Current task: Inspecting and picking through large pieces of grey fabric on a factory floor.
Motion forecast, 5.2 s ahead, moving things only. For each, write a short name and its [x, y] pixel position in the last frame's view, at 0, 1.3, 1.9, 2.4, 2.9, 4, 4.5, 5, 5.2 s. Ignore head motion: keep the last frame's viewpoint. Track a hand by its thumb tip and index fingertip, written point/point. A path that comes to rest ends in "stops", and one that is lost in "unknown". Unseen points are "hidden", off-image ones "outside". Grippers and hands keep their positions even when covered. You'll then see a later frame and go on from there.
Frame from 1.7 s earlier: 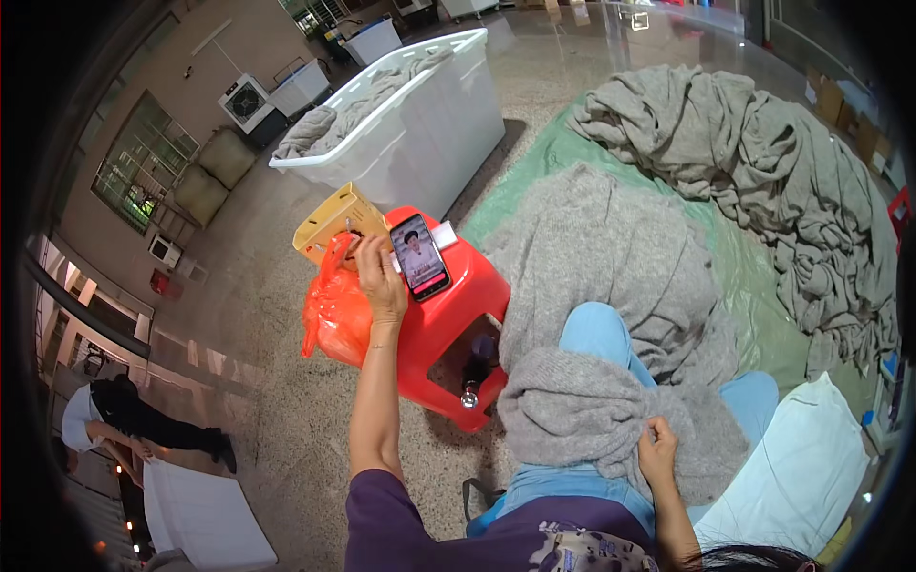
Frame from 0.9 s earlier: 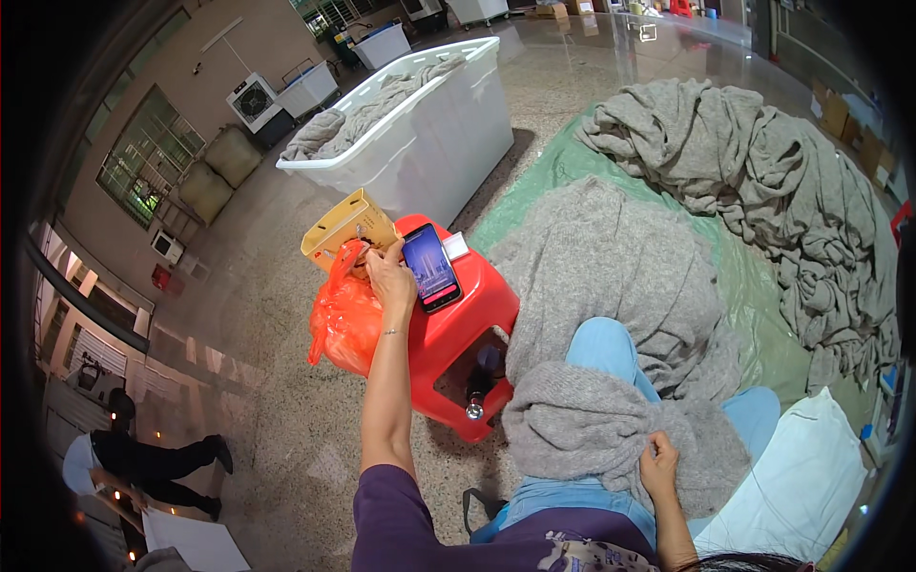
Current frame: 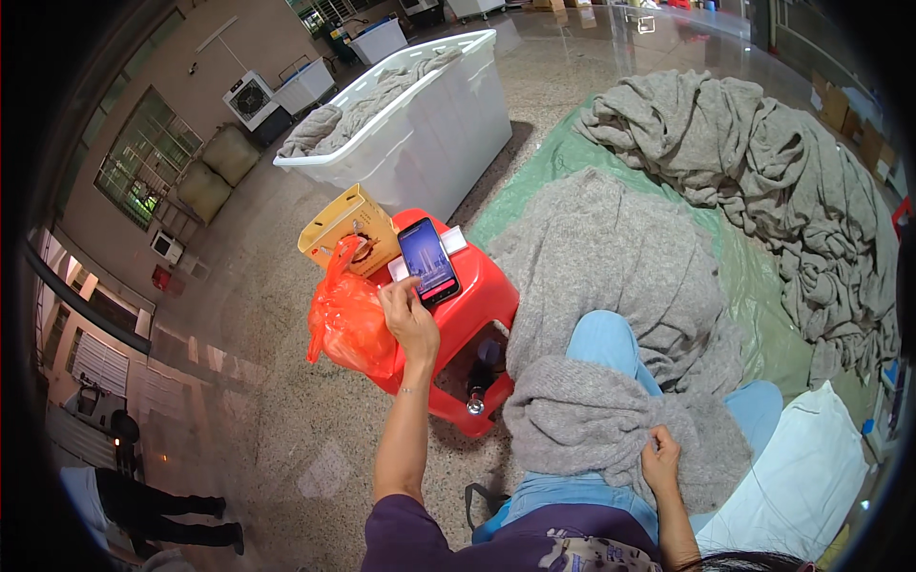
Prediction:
left hand: [410, 296]/[417, 282] [394, 261]/[396, 237] [397, 262]/[398, 236] [395, 264]/[396, 235] [407, 288]/[416, 263] [404, 290]/[410, 262] stops

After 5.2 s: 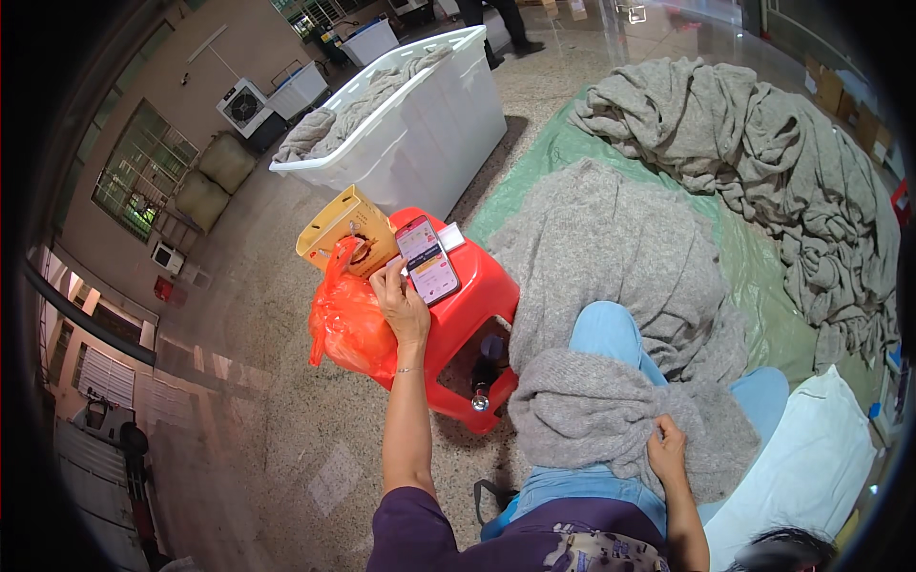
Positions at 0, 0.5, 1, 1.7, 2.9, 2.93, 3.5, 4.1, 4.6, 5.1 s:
left hand: [401, 283]/[404, 259] [402, 284]/[405, 260] [404, 283]/[405, 262] [407, 284]/[409, 262] [408, 282]/[409, 262] [408, 282]/[409, 262] [409, 281]/[410, 262] [415, 278]/[419, 259] [419, 279]/[430, 259] [412, 278]/[418, 252]

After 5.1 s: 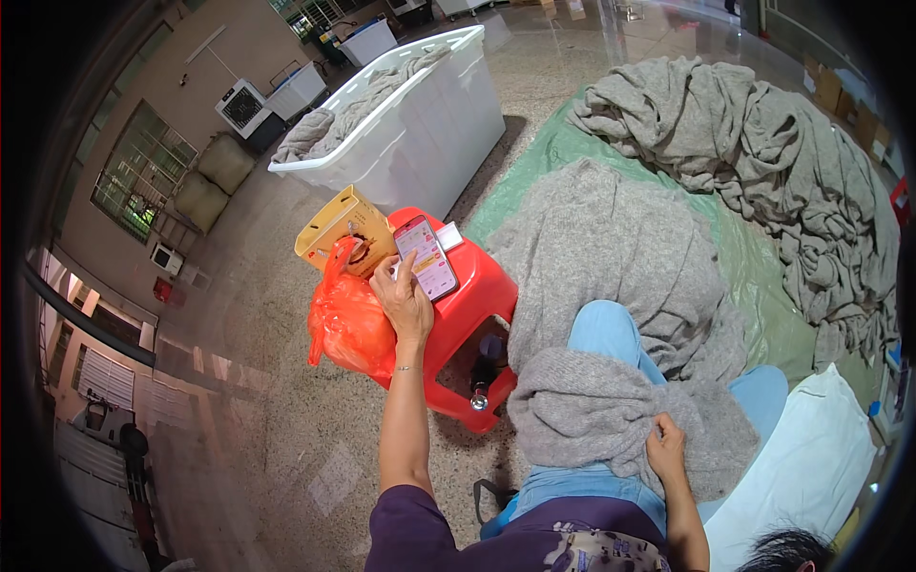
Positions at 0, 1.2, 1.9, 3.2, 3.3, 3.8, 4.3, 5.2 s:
grey knitted fabric piece: [614, 410] [615, 411] [614, 411] [629, 419] [637, 422] [646, 419] [634, 413] [619, 401]
left hand: [410, 278]/[416, 252] [407, 281]/[410, 257] [408, 282]/[410, 259] [580, 415]/[585, 417] [591, 410]/[600, 413] [640, 407]/[647, 409] [634, 414]/[634, 405] [623, 417]/[624, 413]
right hand: [651, 429]/[651, 429] [651, 430]/[652, 429] [651, 431]/[652, 429] [692, 430]/[697, 436] [720, 422]/[718, 431] [676, 404]/[675, 390] [645, 397]/[647, 399] [631, 423]/[643, 421]

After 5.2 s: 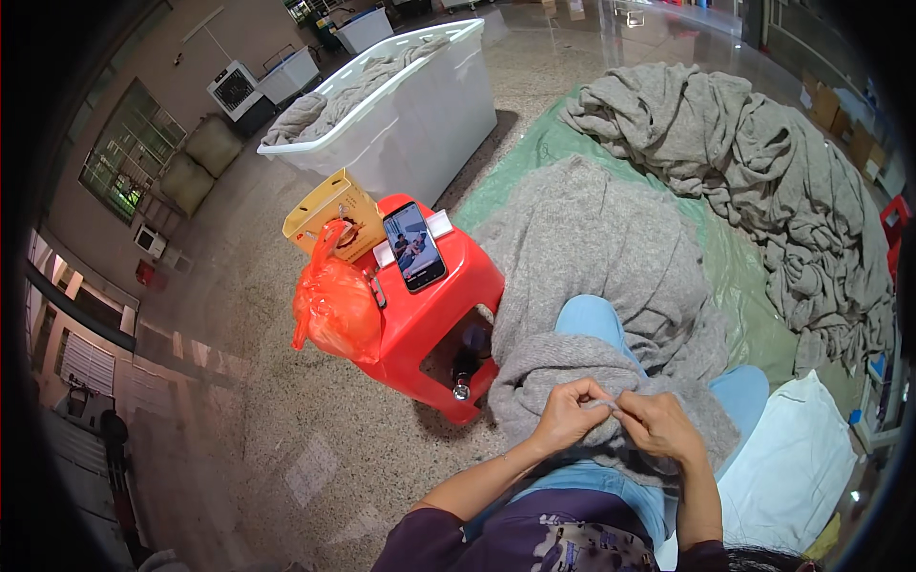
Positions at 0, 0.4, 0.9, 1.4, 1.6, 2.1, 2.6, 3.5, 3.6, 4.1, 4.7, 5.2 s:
left hand: [607, 410]/[609, 406] [611, 418]/[615, 414] [595, 401]/[596, 404] [629, 428]/[628, 431] [625, 427]/[626, 425] [616, 420]/[619, 411] [615, 433]/[617, 426] [620, 434]/[620, 426] [620, 431]/[620, 423] [617, 436]/[617, 429] [612, 428]/[617, 427] [582, 427]/[586, 418]
right hand: [616, 416]/[628, 414] [624, 440]/[633, 434] [711, 416]/[713, 407] [636, 446]/[639, 442] [635, 437]/[638, 436] [627, 427]/[632, 423] [622, 440]/[631, 439] [626, 433]/[630, 438] [625, 435]/[629, 439] [624, 443]/[630, 446] [636, 440]/[639, 437] [710, 412]/[716, 420]

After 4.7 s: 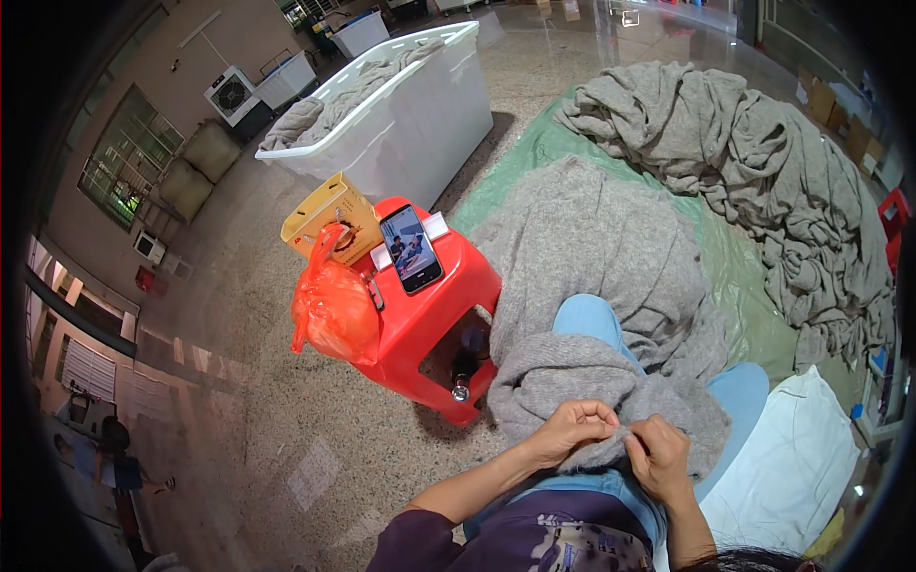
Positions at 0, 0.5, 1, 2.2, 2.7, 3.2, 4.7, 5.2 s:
grey knitted fabric piece: [601, 395] [604, 402] [595, 409] [616, 407] [601, 404] [588, 401] [608, 410] [627, 411]
left hand: [611, 426]/[615, 425] [581, 426]/[584, 416] [767, 495]/[756, 498] [622, 391]/[622, 381] [620, 395]/[619, 393] [619, 406]/[624, 386] [590, 390]/[597, 388] [597, 380]/[605, 380]
right hand: [634, 438]/[637, 434] [709, 408]/[715, 417] [731, 450]/[730, 460] [633, 375]/[635, 376] [631, 396]/[639, 397] [627, 413]/[640, 400] [724, 402]/[723, 388] [689, 407]/[691, 391]

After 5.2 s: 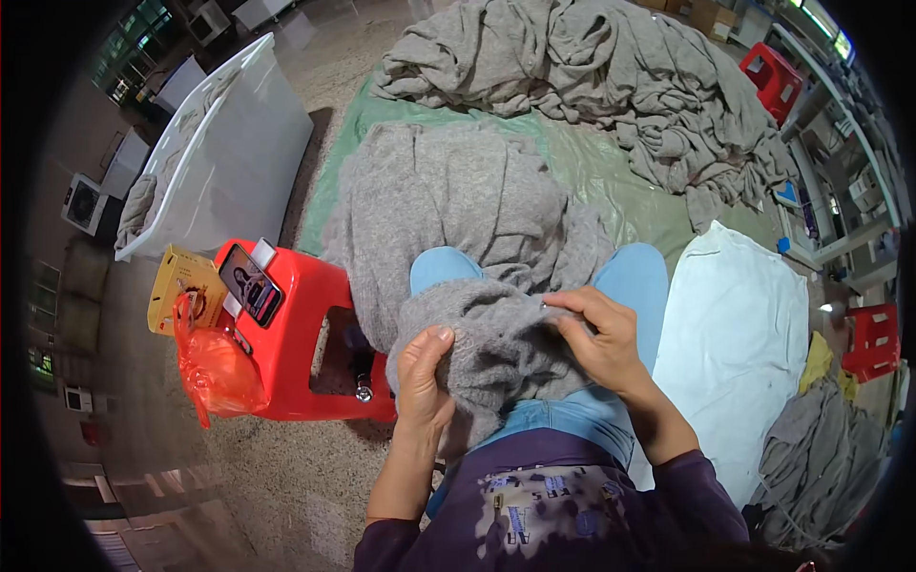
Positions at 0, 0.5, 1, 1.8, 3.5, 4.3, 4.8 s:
grey knitted fabric piece: [494, 350] [484, 349] [449, 355] [449, 354] [492, 339] stops
left hand: [449, 333]/[459, 329] [483, 339]/[485, 333] [487, 339]/[485, 331] [497, 370]/[491, 358] [478, 393]/[483, 382] [497, 374]/[493, 360] [493, 364]/[489, 347]
right hand: [564, 319]/[554, 303] [518, 348]/[505, 332] [513, 348]/[506, 343] [511, 371]/[517, 367] [499, 398]/[512, 390] [514, 375]/[517, 373] [513, 369]/[517, 369]

